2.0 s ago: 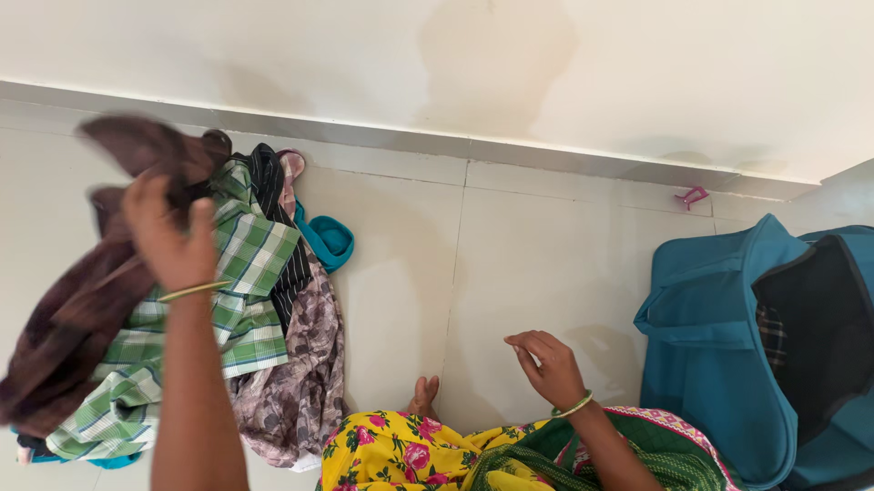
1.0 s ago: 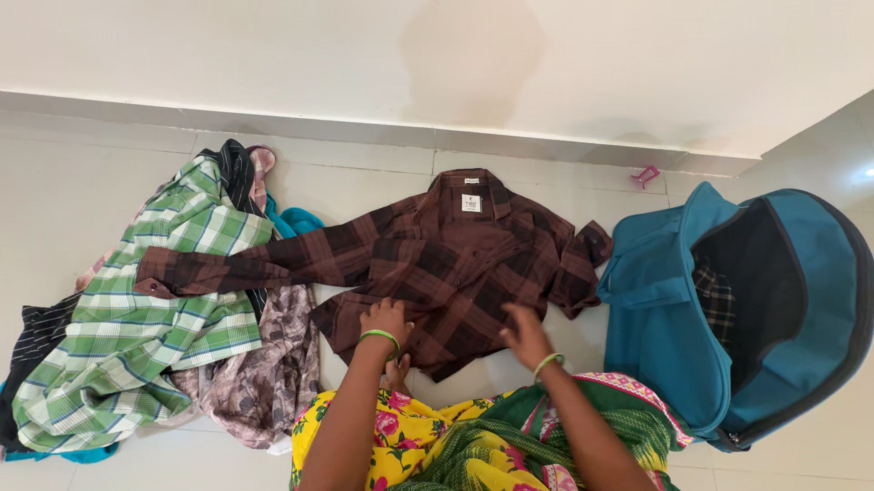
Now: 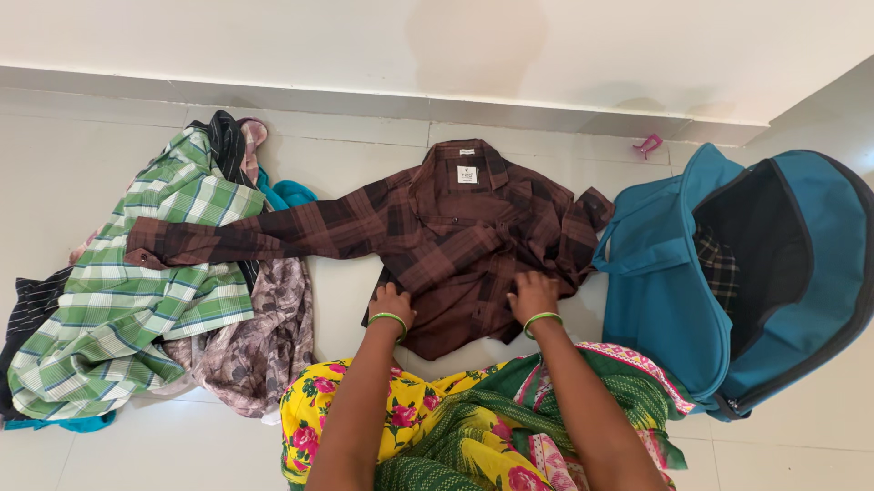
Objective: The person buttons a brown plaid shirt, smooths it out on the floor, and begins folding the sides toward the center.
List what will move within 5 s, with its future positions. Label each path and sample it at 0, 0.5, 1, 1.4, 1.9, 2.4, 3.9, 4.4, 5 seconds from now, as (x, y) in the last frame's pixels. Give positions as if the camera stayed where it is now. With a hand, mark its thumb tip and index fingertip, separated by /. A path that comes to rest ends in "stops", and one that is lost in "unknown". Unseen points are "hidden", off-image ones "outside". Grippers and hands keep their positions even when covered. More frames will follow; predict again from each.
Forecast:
left hand: (415, 314)/(405, 295) (420, 321)/(410, 297) (435, 314)/(437, 305) (430, 320)/(447, 288) (411, 282)/(408, 257) (432, 277)/(435, 265) (444, 296)/(441, 292) (440, 301)/(440, 287) (474, 318)/(469, 310)
right hand: (510, 299)/(518, 276) (507, 319)/(516, 297) (524, 310)/(542, 288) (511, 323)/(532, 284) (522, 317)/(521, 305) (499, 334)/(512, 314) (522, 306)/(520, 284) (514, 307)/(516, 295) (494, 320)/(494, 311)

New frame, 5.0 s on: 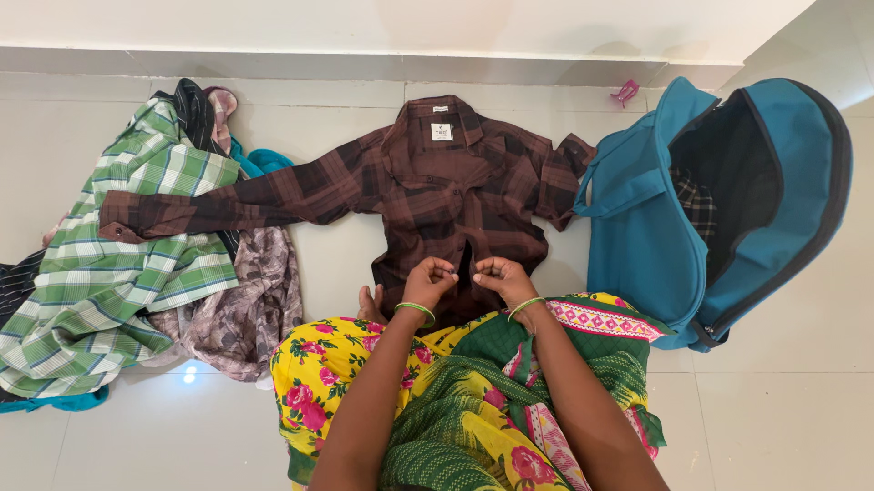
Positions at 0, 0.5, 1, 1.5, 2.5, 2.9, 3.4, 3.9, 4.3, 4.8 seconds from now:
right hand: (476, 277)/(476, 269) (473, 280)/(470, 272) (472, 280)/(468, 272) (473, 279)/(469, 272) (469, 284)/(473, 277) (468, 288)/(471, 281) (469, 297)/(469, 292) (465, 295)/(470, 290) (465, 282)/(471, 281) (482, 291)/(483, 281)

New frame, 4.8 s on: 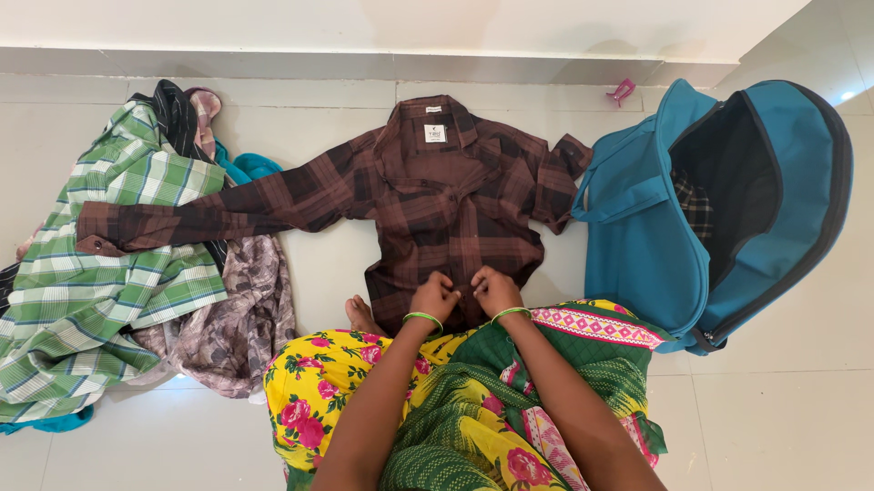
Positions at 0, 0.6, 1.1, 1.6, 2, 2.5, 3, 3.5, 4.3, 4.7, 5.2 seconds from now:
left hand: (458, 294)/(447, 285) (422, 269)/(412, 257) (414, 292)/(393, 259) (410, 281)/(390, 252) (415, 212)/(447, 190) (427, 289)/(409, 261) (444, 302)/(436, 280) (446, 311)/(448, 307) (372, 229)/(343, 231) (330, 233)/(334, 234) (458, 284)/(459, 273)
right hand: (476, 293)/(477, 284) (481, 283)/(481, 268) (474, 300)/(477, 280) (473, 305)/(476, 285) (471, 306)/(476, 287) (476, 282)/(477, 273) (457, 292)/(453, 280) (464, 284)/(460, 275) (478, 278)/(483, 273) stops

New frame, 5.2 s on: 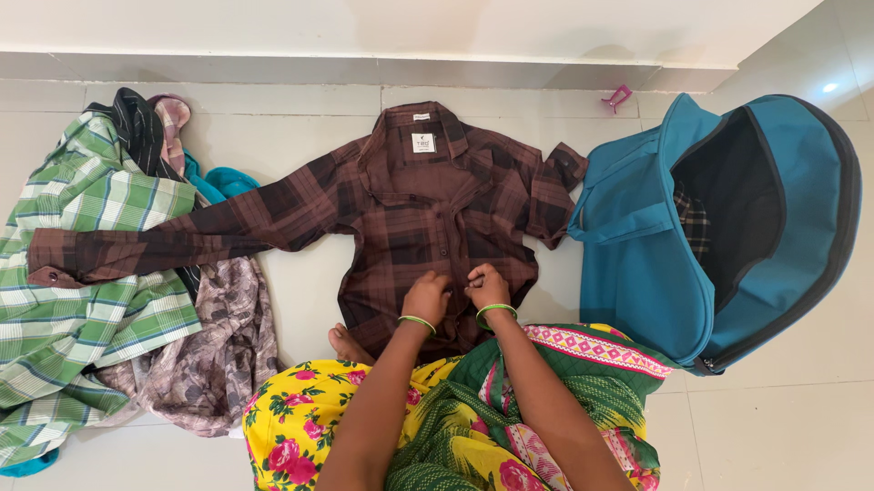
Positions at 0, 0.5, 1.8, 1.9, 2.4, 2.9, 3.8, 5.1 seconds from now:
left hand: (447, 294)/(447, 283) (451, 296)/(447, 288) (450, 286)/(449, 280) (449, 286)/(448, 280) (448, 283)/(448, 282) (454, 281)/(447, 283) (448, 281)/(434, 270) (441, 298)/(443, 265)
right hand: (467, 291)/(473, 279) (463, 292)/(468, 277) (459, 288)/(464, 274) (459, 287)/(465, 274) (459, 288)/(467, 279) (452, 290)/(462, 280) (456, 283)/(463, 279) (457, 297)/(449, 275)

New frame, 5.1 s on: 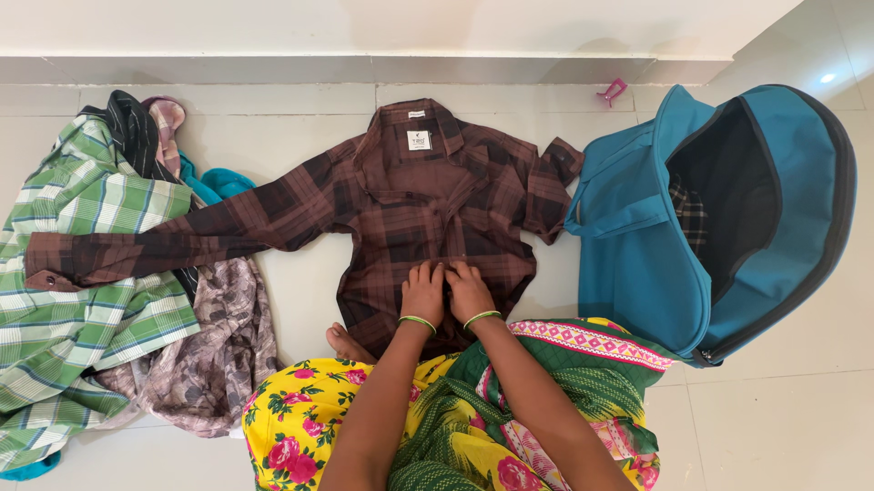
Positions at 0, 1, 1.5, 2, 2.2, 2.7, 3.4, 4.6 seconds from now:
left hand: (438, 295)/(439, 262) (428, 321)/(431, 290) (426, 287)/(424, 274) (429, 271)/(428, 261) (431, 273)/(430, 264) (435, 282)/(435, 272) stops
right hand: (454, 294)/(445, 272) (448, 317)/(440, 297) (449, 290)/(437, 265) (440, 285)/(445, 275) (444, 282)/(448, 276) (442, 279)/(448, 273) (446, 280)/(444, 272) (449, 272)/(457, 261)

